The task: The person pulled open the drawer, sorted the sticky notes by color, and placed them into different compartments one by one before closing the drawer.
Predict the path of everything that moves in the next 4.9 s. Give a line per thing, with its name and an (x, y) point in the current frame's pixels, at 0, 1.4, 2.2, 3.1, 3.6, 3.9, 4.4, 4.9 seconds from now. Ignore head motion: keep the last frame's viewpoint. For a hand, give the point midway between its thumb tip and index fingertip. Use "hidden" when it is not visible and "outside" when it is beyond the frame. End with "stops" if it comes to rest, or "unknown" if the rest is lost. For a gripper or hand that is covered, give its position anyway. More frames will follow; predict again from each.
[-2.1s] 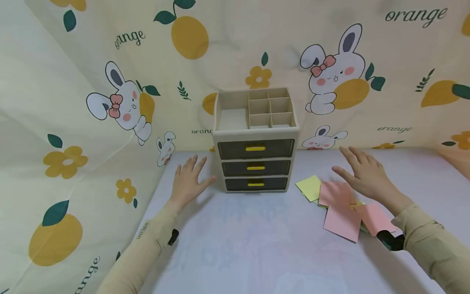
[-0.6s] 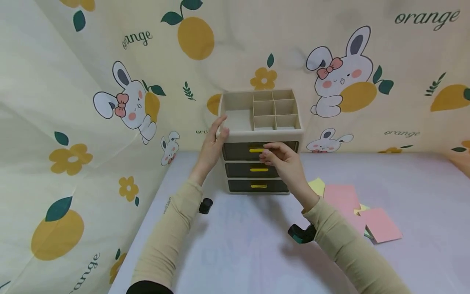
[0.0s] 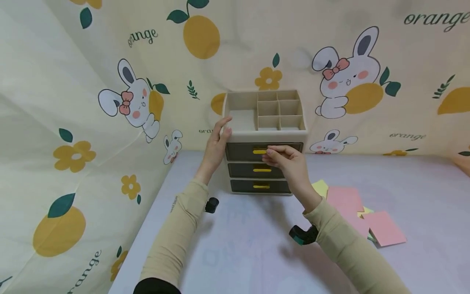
translucent gray drawer with yellow handle: (261, 152) (266, 173) stops
pink sticky note: (357, 225) (357, 225) (357, 225) (357, 225) (357, 225) (346, 226) (346, 221) (357, 200)
right hand: (271, 149) (277, 189) (290, 193) (361, 200) (361, 220) (359, 228) (362, 216) (383, 195)

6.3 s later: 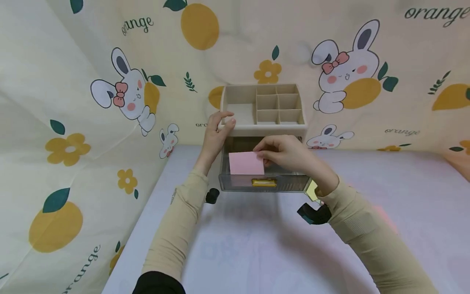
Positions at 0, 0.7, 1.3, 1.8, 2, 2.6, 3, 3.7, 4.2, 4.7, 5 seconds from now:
pink sticky note: (247, 167) (240, 175) stops
pink sticky note: (339, 192) (339, 192) (339, 192) (339, 192) (339, 192) (339, 196) (339, 196) (343, 194) (349, 177) (344, 145) (319, 137)
right hand: (261, 154) (256, 166) (271, 150) (335, 160) (346, 169) (348, 191) (350, 194) (357, 186) (368, 170) (368, 140) (345, 132)

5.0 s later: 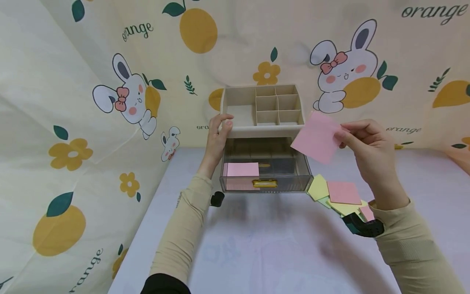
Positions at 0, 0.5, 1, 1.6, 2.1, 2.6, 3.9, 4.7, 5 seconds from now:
pink sticky note: (318, 137) (284, 148) (281, 165) (279, 170) (278, 173) stops
right hand: (345, 131) (303, 139) (291, 153) (289, 158) (288, 161) (289, 153) (349, 181) (355, 185) (358, 185)

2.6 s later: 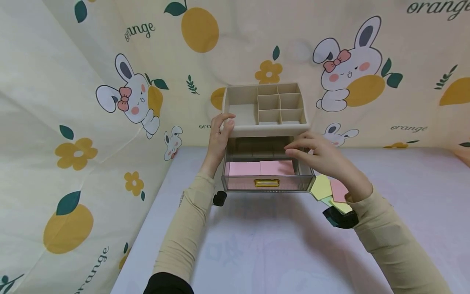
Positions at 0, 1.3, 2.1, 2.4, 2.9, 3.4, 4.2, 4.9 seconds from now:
pink sticky note: (339, 191) (339, 191) (347, 192) (348, 191) (349, 192) (352, 189) (362, 151) (306, 135)
right hand: (291, 153) (352, 181) (359, 184) (362, 184) (360, 184) (363, 177) (387, 143) (332, 126)

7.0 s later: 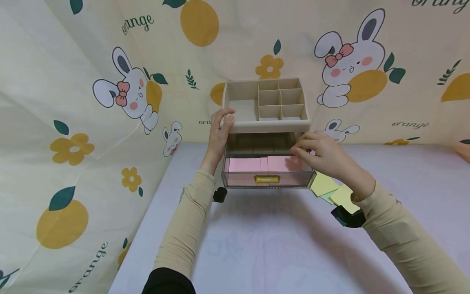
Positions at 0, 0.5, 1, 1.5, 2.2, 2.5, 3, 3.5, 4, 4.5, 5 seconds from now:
pink sticky note: (385, 217) (385, 217) (385, 217) (385, 217) (385, 219) (385, 218) (376, 211) (365, 171) (334, 143) (280, 140) (252, 159)
right hand: (297, 153) (310, 147) (353, 164) (373, 194) (385, 202) (387, 202) (385, 193) (388, 155) (360, 126) (302, 125) (269, 145)

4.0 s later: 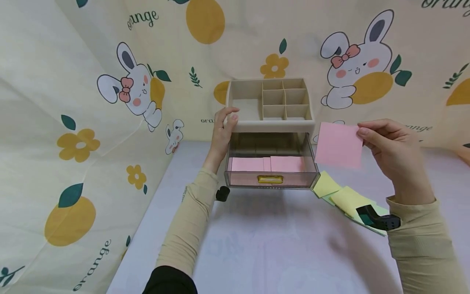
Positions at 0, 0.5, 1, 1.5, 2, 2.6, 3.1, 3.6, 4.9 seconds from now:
pink sticky note: (339, 145) (285, 140) (255, 159) (255, 163) (256, 164) (254, 167) stops
right hand: (366, 129) (306, 125) (272, 145) (271, 151) (272, 150) (271, 156) (273, 160) (275, 153) (293, 182)

